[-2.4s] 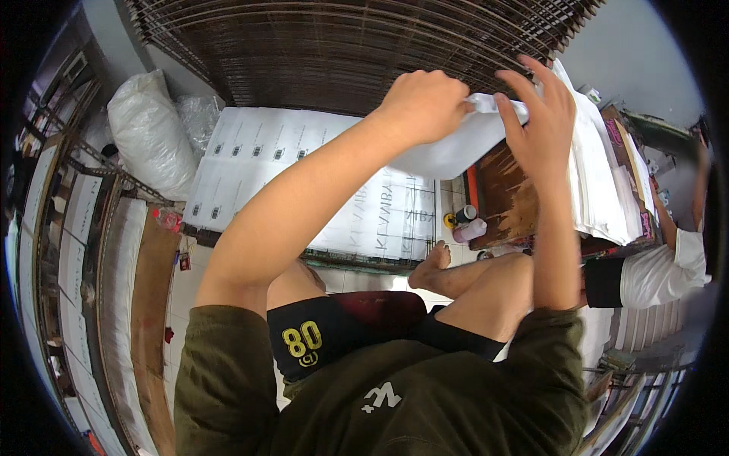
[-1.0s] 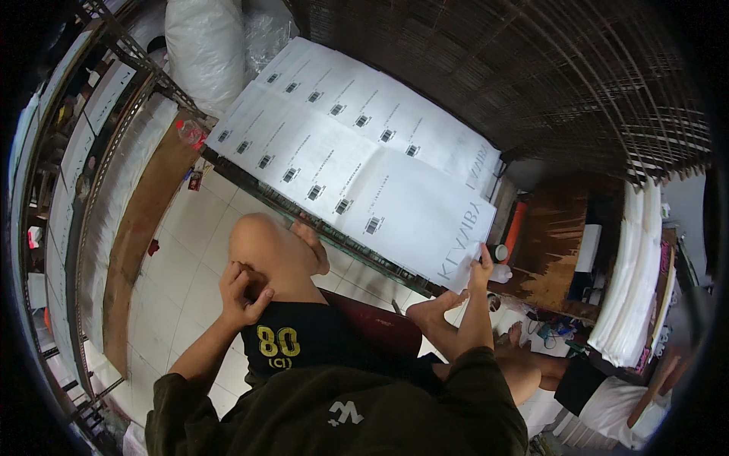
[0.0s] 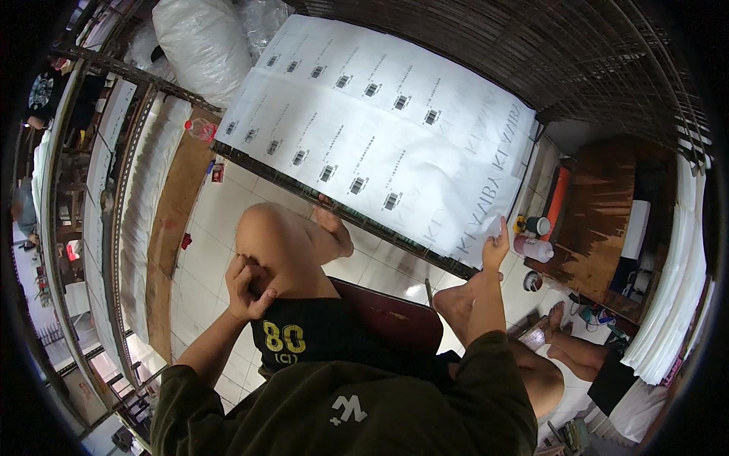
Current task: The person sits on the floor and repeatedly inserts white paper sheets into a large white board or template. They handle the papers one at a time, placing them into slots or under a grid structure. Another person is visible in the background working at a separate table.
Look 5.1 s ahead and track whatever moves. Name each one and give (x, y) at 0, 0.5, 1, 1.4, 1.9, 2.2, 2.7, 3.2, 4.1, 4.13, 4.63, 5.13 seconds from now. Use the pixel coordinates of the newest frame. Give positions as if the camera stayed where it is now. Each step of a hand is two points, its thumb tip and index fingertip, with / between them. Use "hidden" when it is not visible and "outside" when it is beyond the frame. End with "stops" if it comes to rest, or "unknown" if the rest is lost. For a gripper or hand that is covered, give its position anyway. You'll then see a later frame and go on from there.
white printed KLAMBY sheet: (444, 203) (439, 202) (445, 200) (444, 219) stops
white printed KLAMBY sheet: hidden hidden hidden hidden hidden hidden hidden (579, 208) (509, 152) (505, 150) (500, 152) (498, 151)
left hand: (277, 292)/(261, 276) (279, 292)/(263, 274) (278, 287)/(264, 273) (295, 266)/(282, 251) (304, 254)/(285, 255) (306, 260)/(286, 261) (483, 317)/(516, 230) (476, 88)/(476, 77) (444, 175)/(442, 160) (441, 175)/(438, 160) (431, 172)/(428, 160) (429, 171)/(426, 158)
right hand: (492, 240)/(503, 217) (488, 239)/(498, 217) (498, 237)/(507, 219) (612, 235)/(626, 198) unknown

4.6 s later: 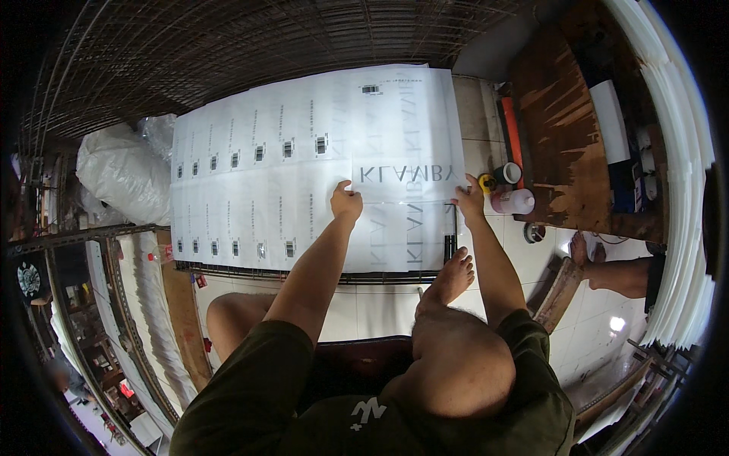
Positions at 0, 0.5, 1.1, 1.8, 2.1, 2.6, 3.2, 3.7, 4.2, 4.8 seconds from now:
white printed KLAMBY sheet: (404, 137) (402, 138) (396, 80) stops
white printed KLAMBY sheet: hidden hidden hidden hidden hidden hidden hidden (318, 179) (430, 107) (410, 172)
left hand: (356, 194)/(349, 183) (354, 194)/(346, 183) (360, 264)/(356, 236) (366, 323)/(361, 290) (360, 320)/(355, 292) (364, 324)/(361, 299) (357, 444)/(414, 366) (124, 171)/(152, 129) (323, 109)/(308, 87) (362, 231)/(360, 217)
right hand: (456, 189)/(464, 175) (453, 187)/(461, 173) (472, 251)/(478, 239) (581, 318)/(608, 335) unknown

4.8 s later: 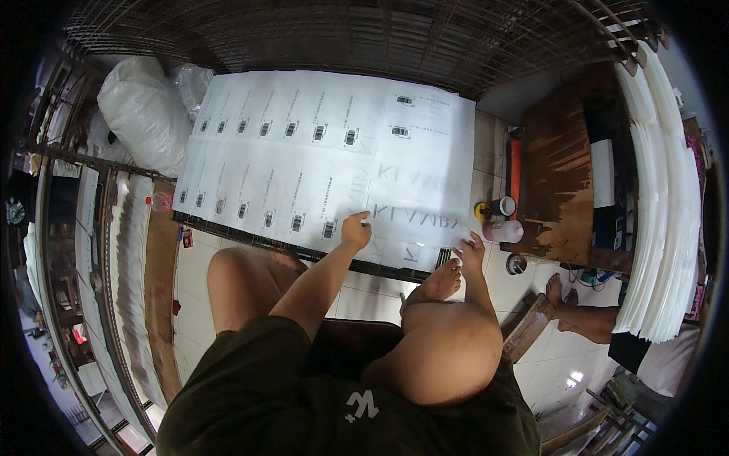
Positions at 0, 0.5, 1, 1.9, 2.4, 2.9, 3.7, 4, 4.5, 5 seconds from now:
white printed KLAMBY sheet: (421, 180) (419, 176) (419, 176) (360, 136) stops
wire drying rack shelf: hidden hidden hidden (349, 9) (306, 152) (329, 147) (316, 165) stops
white printed KLAMBY sheet: hidden hidden hidden hidden hidden hidden hidden (534, 429) (295, 248) (135, 209)
left hand: (366, 223)/(367, 210) (363, 218)/(365, 209) (362, 218)/(364, 208) outside (320, 238)/(333, 232) (316, 228)/(328, 233) (550, 369)/(664, 259) unknown
right hand: (461, 239)/(468, 228) (457, 238)/(464, 228) (456, 239)/(462, 229) (464, 343)/(471, 338) (495, 410)/(502, 407) (602, 386)/(612, 382) unknown

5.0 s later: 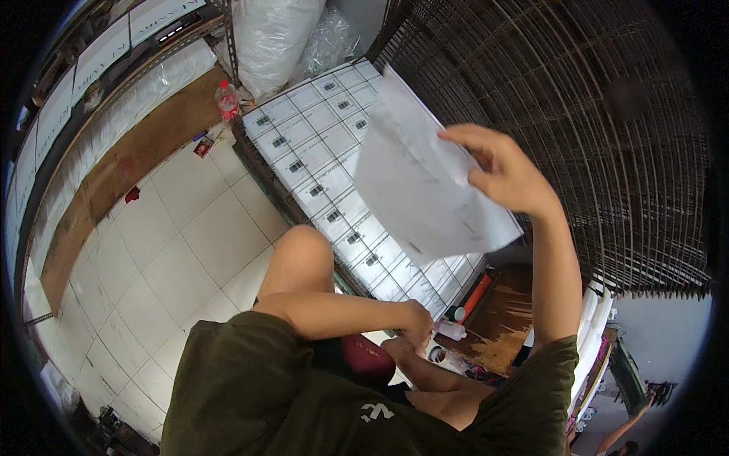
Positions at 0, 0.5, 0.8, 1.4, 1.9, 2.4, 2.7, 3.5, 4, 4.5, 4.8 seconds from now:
white printed KLAMBY sheet: (427, 182) (336, 86) (370, 98) (369, 106) stops
white printed KLAMBY sheet: hidden hidden hidden hidden hidden hidden hidden (592, 379) (627, 413) (583, 364) (482, 309)
left hand: (421, 357)/(413, 336) (418, 344)/(416, 332) (431, 328)/(425, 326) (413, 330)/(406, 327) (415, 329)/(408, 327) (404, 324)/(406, 318) (405, 334)/(394, 320) (420, 315)/(421, 297) (520, 372)/(563, 335) (548, 334)/(559, 319) (516, 306)/(523, 286)
right hand: (477, 168)/(447, 134) (401, 122)/(408, 106) (387, 140)/(400, 131) (396, 146)/(408, 138) (399, 148)/(412, 140) (400, 150)/(414, 144) (435, 208)/(442, 190) (566, 416)/(582, 418) (614, 405)/(623, 399) (619, 317)/(622, 304) (536, 280)/(531, 277)

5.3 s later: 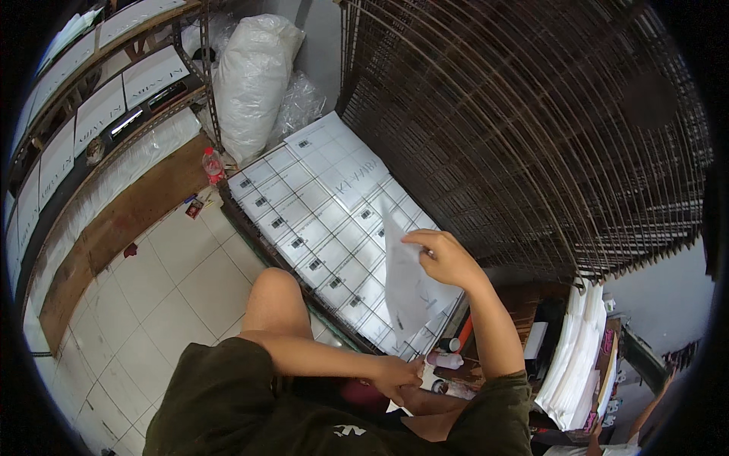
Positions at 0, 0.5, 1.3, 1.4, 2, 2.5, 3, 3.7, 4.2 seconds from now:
white printed KLAMBY sheet: (410, 279) (340, 177) (349, 177) (348, 177) (351, 179) (329, 149) stops
white printed KLAMBY sheet: hidden hidden hidden hidden hidden hidden (622, 379) (626, 369) (523, 304)
left hand: (399, 401)/(414, 386) (405, 384)/(410, 365) (410, 370)/(411, 356) (409, 370)/(411, 356) (405, 374)/(411, 360) (386, 374)/(397, 355) (393, 357)/(403, 336) (502, 348)/(534, 313) (522, 321)/(534, 308)
right hand: (428, 257)/(405, 237) (403, 205)/(405, 183) (376, 214)/(388, 205) (377, 214)/(388, 205) (382, 220)/(396, 213) (451, 282)/(458, 263) (594, 409)/(595, 427) (641, 375)/(653, 368) (599, 307)/(604, 291)

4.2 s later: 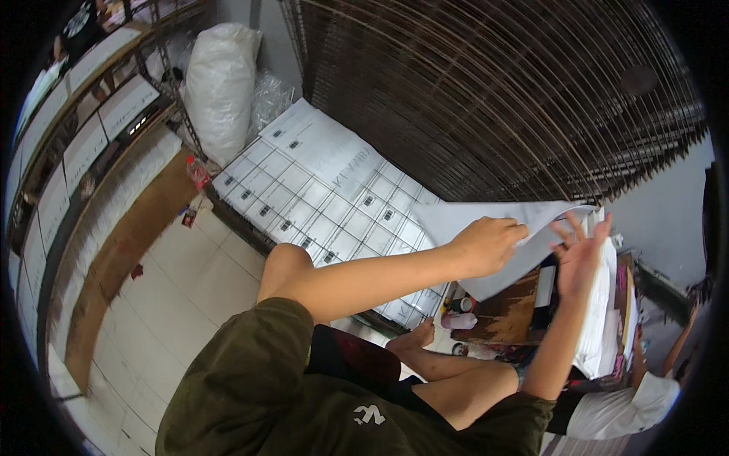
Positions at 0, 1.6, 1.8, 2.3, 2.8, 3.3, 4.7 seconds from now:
white printed KLAMBY sheet: (507, 234) (345, 168) (348, 170) (349, 171) (355, 168) stops
white printed KLAMBY sheet: hidden hidden hidden hidden hidden (622, 267) (480, 283)
left hand: (511, 254)/(522, 238) (412, 335)/(423, 318) (401, 318)/(399, 316) (404, 328)/(407, 320) (397, 347)/(406, 331) (394, 328)/(395, 310) (523, 255)/(502, 255)
right hand: (595, 226)/(600, 212) (388, 201)/(397, 189) (387, 201)/(394, 190) (387, 200)/(396, 189) (389, 205)/(398, 192) (528, 266)/(543, 250) (558, 270)/(590, 255)

